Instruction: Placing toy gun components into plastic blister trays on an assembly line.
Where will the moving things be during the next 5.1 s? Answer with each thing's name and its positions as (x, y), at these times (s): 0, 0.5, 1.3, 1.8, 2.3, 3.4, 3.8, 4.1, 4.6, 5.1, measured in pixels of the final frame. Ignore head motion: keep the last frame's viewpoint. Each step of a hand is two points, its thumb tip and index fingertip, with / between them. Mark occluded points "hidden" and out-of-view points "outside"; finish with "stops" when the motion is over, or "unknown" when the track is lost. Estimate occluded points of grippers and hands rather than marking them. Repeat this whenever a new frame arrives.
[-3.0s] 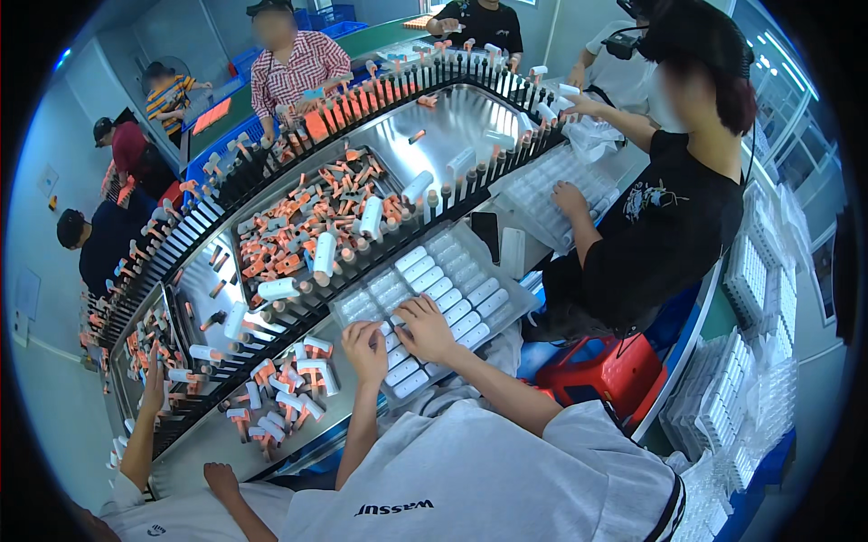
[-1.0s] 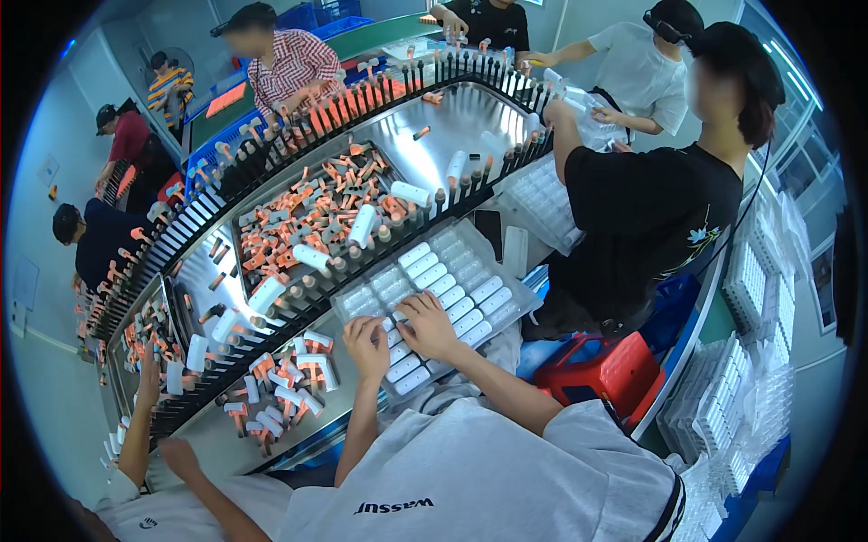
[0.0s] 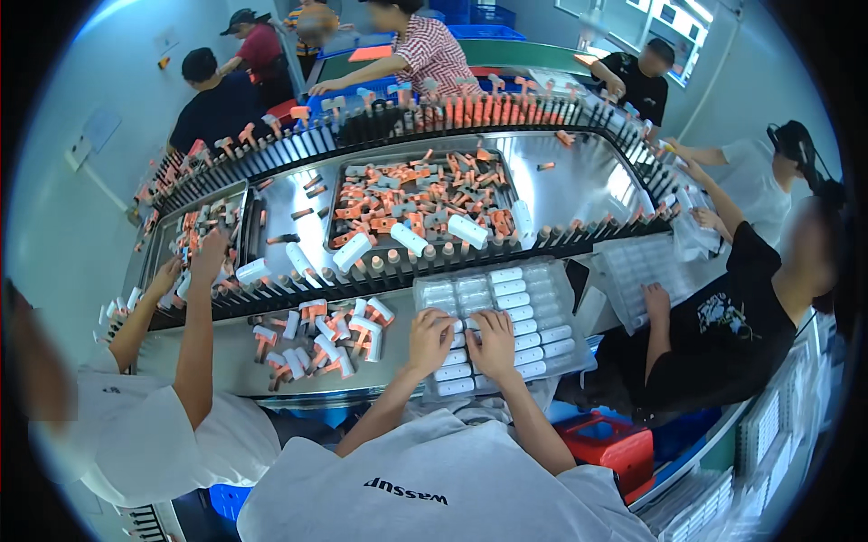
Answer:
left hand: (452, 329)/(456, 322) (450, 329)/(455, 322) (449, 328)/(454, 321) (447, 329)/(452, 321) (449, 332)/(453, 324) (443, 331)/(438, 327) (435, 325)/(436, 320) (430, 319)/(430, 314) (441, 320)/(436, 312) (439, 320)/(433, 311)
right hand: (471, 333)/(475, 316) (470, 334)/(474, 317) (469, 335)/(474, 317) (469, 333)/(475, 317) (469, 335)/(475, 317) (463, 345)/(472, 314) (459, 346)/(467, 318) (451, 340)/(461, 316) (459, 328)/(465, 313) (458, 332)/(464, 311)

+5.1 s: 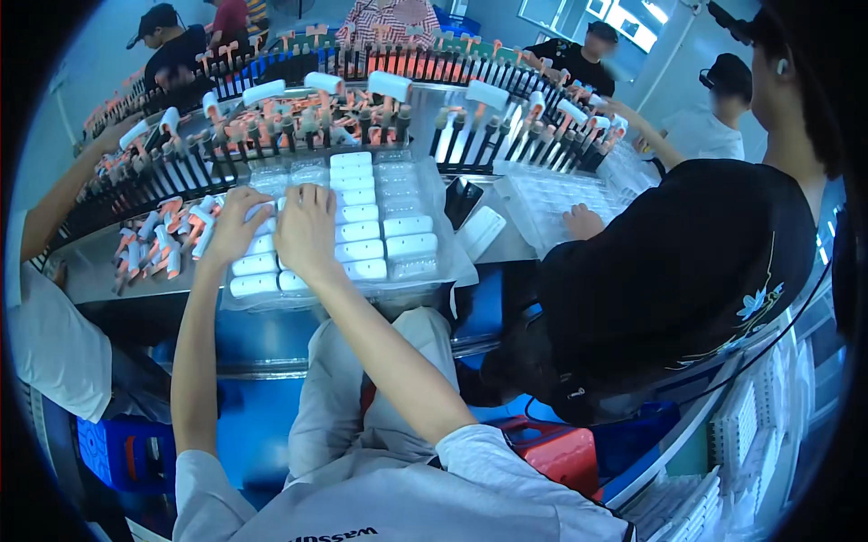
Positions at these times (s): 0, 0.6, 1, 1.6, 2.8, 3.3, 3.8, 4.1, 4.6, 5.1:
white oblong plastic casing: (260, 211) (265, 209) (249, 187) (397, 132) (390, 146) stops
white oblong plastic casing: (298, 203) (305, 203) (299, 181) (504, 213) (514, 235) stops
left hand: (270, 211)/(268, 203) (271, 212)/(269, 201) (250, 175)/(251, 177) (402, 113)/(403, 134) (396, 128)/(404, 140) stops
right hand: (284, 222)/(293, 195) (287, 220)/(295, 198) (291, 190)/(301, 171) (533, 203)/(502, 196) (530, 228)/(516, 223) (533, 232)/(519, 227) (535, 233)/(520, 227) (533, 232)/(520, 225) stops

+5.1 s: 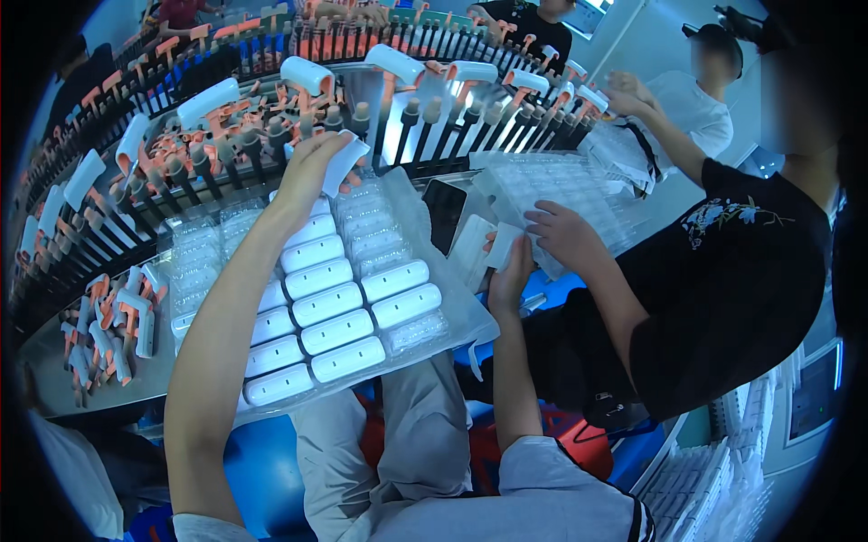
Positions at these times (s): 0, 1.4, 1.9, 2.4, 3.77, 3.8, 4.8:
white oblong plastic casing: (343, 163) (342, 163) (342, 165) (344, 166) (475, 54) (468, 60) (290, 75)
white oblong plastic casing: (505, 247) (382, 386) (371, 389) (373, 389) (453, 406) (464, 408) (342, 76)
left hand: (346, 132)/(359, 145) (344, 133)/(357, 147) (347, 134)/(359, 149) (350, 136)/(360, 151) (486, 65)/(486, 46) (480, 69)/(481, 52) (295, 86)/(274, 77)
right hand: (522, 237)/(504, 232) (379, 389)/(382, 374) (371, 394)/(375, 378) (371, 395)/(375, 379) (452, 402)/(446, 391) (465, 399)/(458, 386) (326, 86)/(338, 61)

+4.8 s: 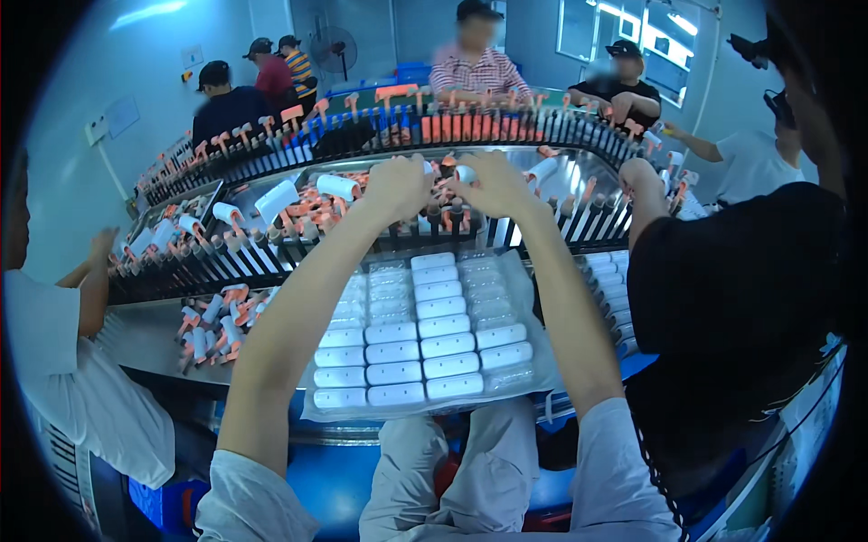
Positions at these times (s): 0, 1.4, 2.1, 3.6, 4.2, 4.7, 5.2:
pair of white oblong plastic casings: (434, 268) (435, 278) (513, 373) (484, 483) (496, 416) (481, 341) (479, 355)
left hand: (429, 178)/(412, 167) (402, 253)/(402, 254) (420, 396)/(419, 393) (415, 468)/(408, 465) (414, 455)/(411, 456) (421, 460)/(423, 458) (418, 464)/(421, 458)
right hand: (453, 182)/(461, 160) (433, 284)/(421, 257) (520, 385)/(507, 332) (512, 469)/(470, 474) (527, 394)/(482, 385) (484, 326)/(472, 310) (482, 344)/(467, 325)

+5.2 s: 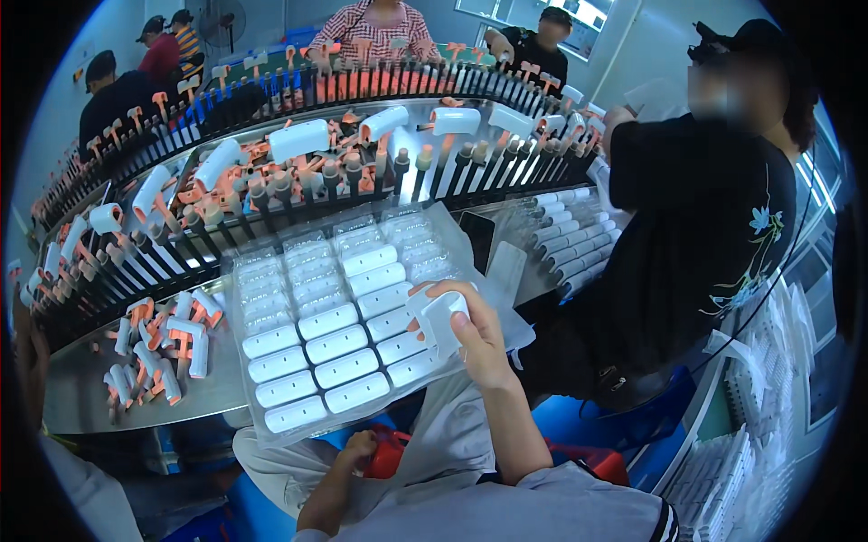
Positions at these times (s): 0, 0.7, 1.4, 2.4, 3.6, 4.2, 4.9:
right hand: (452, 311)/(428, 293) (464, 316)/(431, 302) (460, 321)/(430, 301) (461, 326)/(430, 306) stops

